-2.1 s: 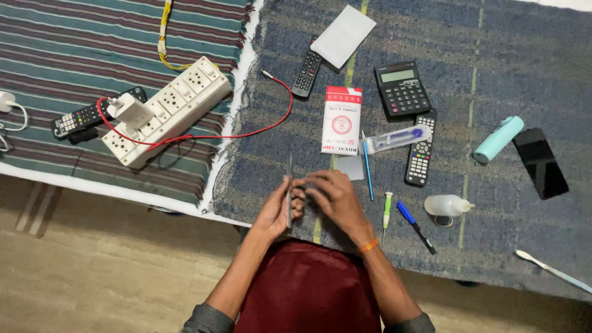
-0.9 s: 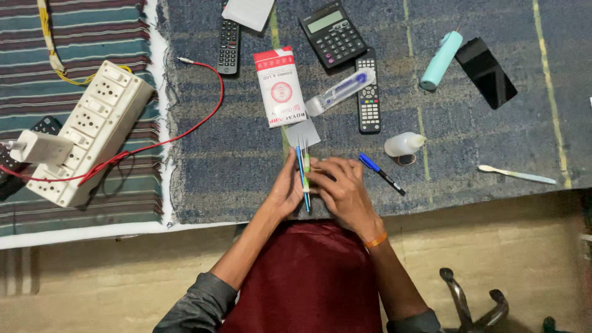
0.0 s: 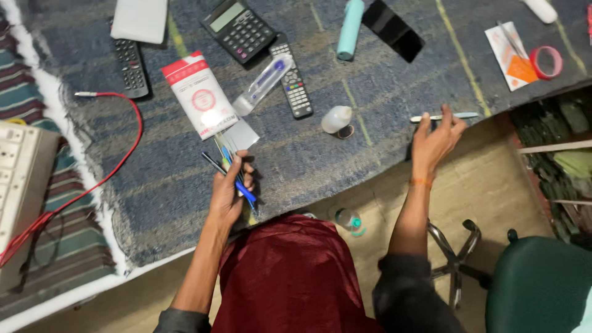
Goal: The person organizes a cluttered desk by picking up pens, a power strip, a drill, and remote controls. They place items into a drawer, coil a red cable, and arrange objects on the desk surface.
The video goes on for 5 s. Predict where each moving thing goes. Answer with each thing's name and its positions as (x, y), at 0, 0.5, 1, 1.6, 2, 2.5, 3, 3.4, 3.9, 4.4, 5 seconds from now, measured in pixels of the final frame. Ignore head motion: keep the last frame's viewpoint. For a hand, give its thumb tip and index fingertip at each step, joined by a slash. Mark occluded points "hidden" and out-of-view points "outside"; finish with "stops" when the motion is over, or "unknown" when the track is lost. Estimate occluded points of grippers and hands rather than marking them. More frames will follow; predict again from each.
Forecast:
metal tweezers: (228, 155) (236, 157) (202, 165) (96, 265) outside outside outside hidden hidden hidden outside
thin blue craft knife: (238, 176) (246, 176) (208, 178) (70, 331) outside outside outside outside outside outside outside
small green and white screwdriver: (228, 165) (240, 168) hidden hidden hidden hidden hidden hidden hidden hidden outside
black marker with blue cap: (230, 178) (244, 179) (226, 189) (127, 279) outside outside outside outside outside outside outside
pale blue and white toothbrush: (444, 117) (450, 49) (209, 180) (106, 280) outside outside outside outside outside outside outside
left hand: (238, 159)/(247, 156) (247, 157)/(258, 161) (218, 161)/(225, 170) (102, 258)/(119, 259) outside outside outside outside outside outside outside
right hand: (431, 111)/(438, 104) (432, 94)/(446, 84) (261, 181)/(257, 174) (167, 160)/(162, 149) outside outside outside outside outside outside outside

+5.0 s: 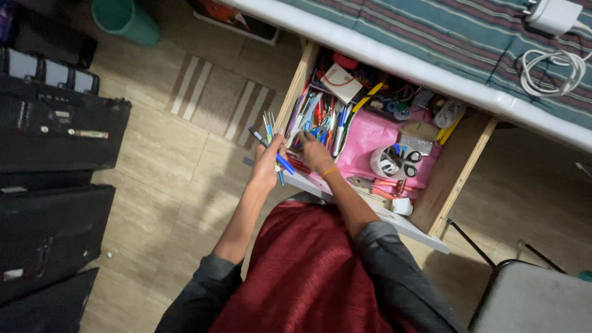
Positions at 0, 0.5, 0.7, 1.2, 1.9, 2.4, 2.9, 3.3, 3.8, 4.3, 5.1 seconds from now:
metal tweezers: (272, 130) hidden hidden hidden (387, 142) (397, 170) hidden hidden hidden hidden hidden
thin blue craft knife: (277, 160) (321, 158) (326, 162) (338, 171) (363, 157) (349, 165) (351, 162) (345, 164) (353, 163) (385, 166) hidden
small green and white screwdriver: (270, 134) (325, 145) (330, 150) (341, 162) (353, 159) (351, 163) (400, 161) (392, 165) (385, 166) hidden hidden
black marker with blue cap: (273, 152) (336, 139) (406, 168) (397, 157) (395, 153) (395, 153) (395, 153) (395, 153) (395, 153) (395, 153) hidden
left hand: (281, 133)/(283, 144) (322, 119)/(335, 139) (337, 128)/(339, 140) (351, 139)/(357, 152) (358, 136)/(366, 141) (350, 141)/(357, 146) (352, 144)/(359, 146) (346, 144)/(354, 149) (352, 142)/(363, 148) (385, 164)/(394, 168) (310, 173)/(314, 176)
right hand: (298, 146)/(297, 123) (342, 153)/(345, 148) (412, 178)/(415, 175) (391, 168)/(396, 161) (392, 164)/(395, 159) (405, 173)/(405, 169) (396, 168)/(405, 164) (394, 167)/(398, 161) (407, 153)/(406, 147) (396, 178)/(391, 168) (372, 100)/(378, 100)

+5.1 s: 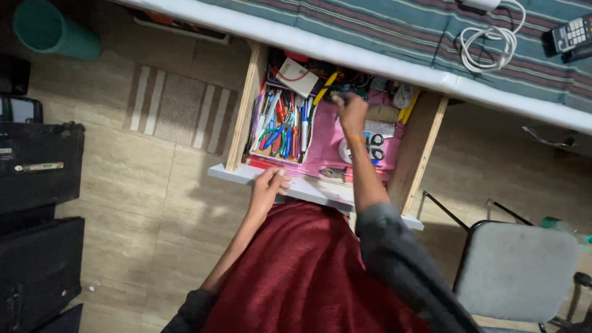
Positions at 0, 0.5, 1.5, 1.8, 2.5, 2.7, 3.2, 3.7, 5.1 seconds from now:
wooden tool drawer with pink lining: (333, 134) (333, 134) (332, 120) (332, 116) (352, 100) stops
white charger with coiled cable: (488, 37) (488, 37) (488, 37) (487, 31) (244, 55) (158, 58) (16, 3) outside outside
left hand: (282, 172)/(287, 173) (317, 158)/(317, 156) (337, 119)/(336, 118) (345, 112)/(344, 111) (217, 54)/(205, 36) (118, 56)/(133, 65) outside outside outside
right hand: (330, 89)/(336, 89) (367, 132)/(370, 130) (512, 39)/outside (521, 38)/outside (233, 51)/(200, 31) (115, 33)/(114, 24) outside outside outside

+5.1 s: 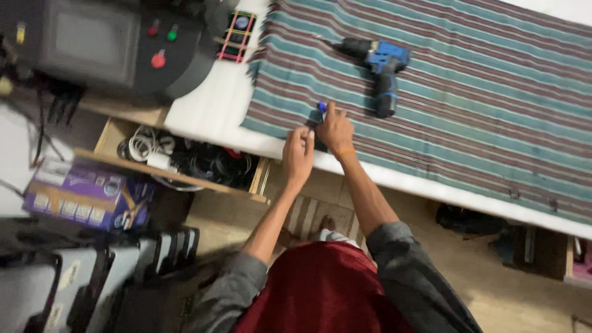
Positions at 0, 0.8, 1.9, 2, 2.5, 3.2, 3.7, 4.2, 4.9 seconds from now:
black marker with blue cap: (321, 111) (354, 164) (534, 268) (526, 272) (482, 328) (513, 324) (566, 310) (530, 305) outside
white handheld tool with black lens: (327, 118) (368, 184) (547, 294) (542, 302) outside outside outside outside outside
blue and black cordless drill: (384, 65) (383, 59) outside outside outside outside stops
left hand: (315, 131)/(308, 125) (354, 163)/(367, 169) (544, 268)/(537, 270) (534, 276)/(532, 277) (492, 329)/(491, 332) outside (576, 317)/(564, 316) (542, 314)/(537, 321) outside
right hand: (317, 113)/(329, 90) (366, 74)/(381, 68) outside outside (587, 324)/outside (571, 311)/outside outside outside outside

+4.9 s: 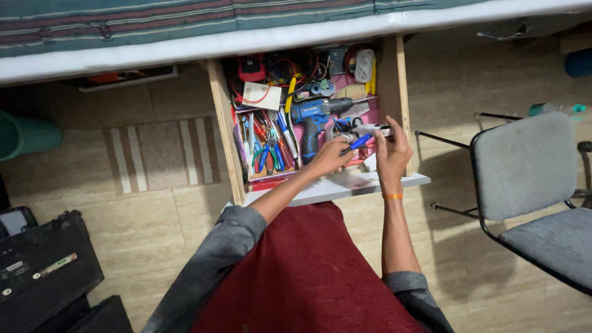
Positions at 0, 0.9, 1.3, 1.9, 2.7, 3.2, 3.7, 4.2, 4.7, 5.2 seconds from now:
wooden tool drawer with pink lining: (314, 130) (314, 130) (314, 130) (314, 130) (314, 130) (314, 130) (311, 137) (327, 117) stops
black marker with blue cap: (355, 144) (360, 175) (363, 168) (309, 150) (280, 127) hidden hidden hidden hidden hidden
white handheld tool with black lens: (375, 131) (355, 129) (342, 127) (337, 134) (337, 134) (337, 134) (337, 134) (337, 134) hidden hidden
small black battery cover: hidden hidden hidden hidden hidden hidden hidden outside (484, 9) (440, 92)
left hand: (357, 151)/(351, 155) (368, 176)/(362, 172) (360, 172)/(361, 167) (316, 161)/(316, 169) (243, 160)/(249, 160) unknown
right hand: (377, 131)/(388, 119) (346, 134)/(353, 118) (340, 133)/(335, 119) (354, 126)/(351, 118) (276, 133)/(278, 132) (299, 166)/(298, 161) (324, 172)/(327, 168) (407, 68)/(410, 61) (475, 1)/outside (451, 91)/(451, 85)

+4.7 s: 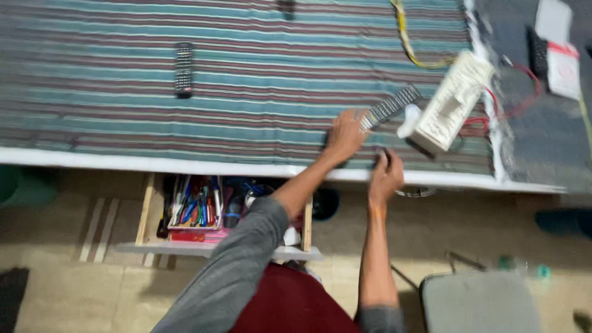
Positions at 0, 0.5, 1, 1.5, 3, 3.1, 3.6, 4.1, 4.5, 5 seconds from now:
long black and silver remote: (388, 108) (357, 115) (351, 112) (351, 112) (356, 113) (352, 113) (397, 146) (551, 144) (563, 144) (537, 148)
short black remote: (184, 69) (184, 69) (197, 60) (253, 120) (338, 110) (334, 109) (379, 140) (536, 141) (539, 131) (522, 137)
small black battery cover: (386, 155) (369, 214) (339, 188) (297, 119) (380, 207) (399, 208) (515, 212) outside hidden hidden
left hand: (371, 131)/(367, 109) (347, 116)/(344, 121) (217, 70)/(196, 51) (253, 124)/(264, 115) (344, 134)/(333, 101) (340, 132)/(330, 102) (393, 166)/(377, 155) (552, 158)/(536, 133) (570, 138)/(556, 118) (584, 156)/(571, 153)
right hand: (384, 149)/(388, 143) (382, 215)/(383, 209) (353, 189)/(354, 184) (311, 124)/(319, 112) (390, 214)/(392, 206) (408, 214)/(410, 206) (521, 220)/(521, 213) outside outside outside/(577, 165)

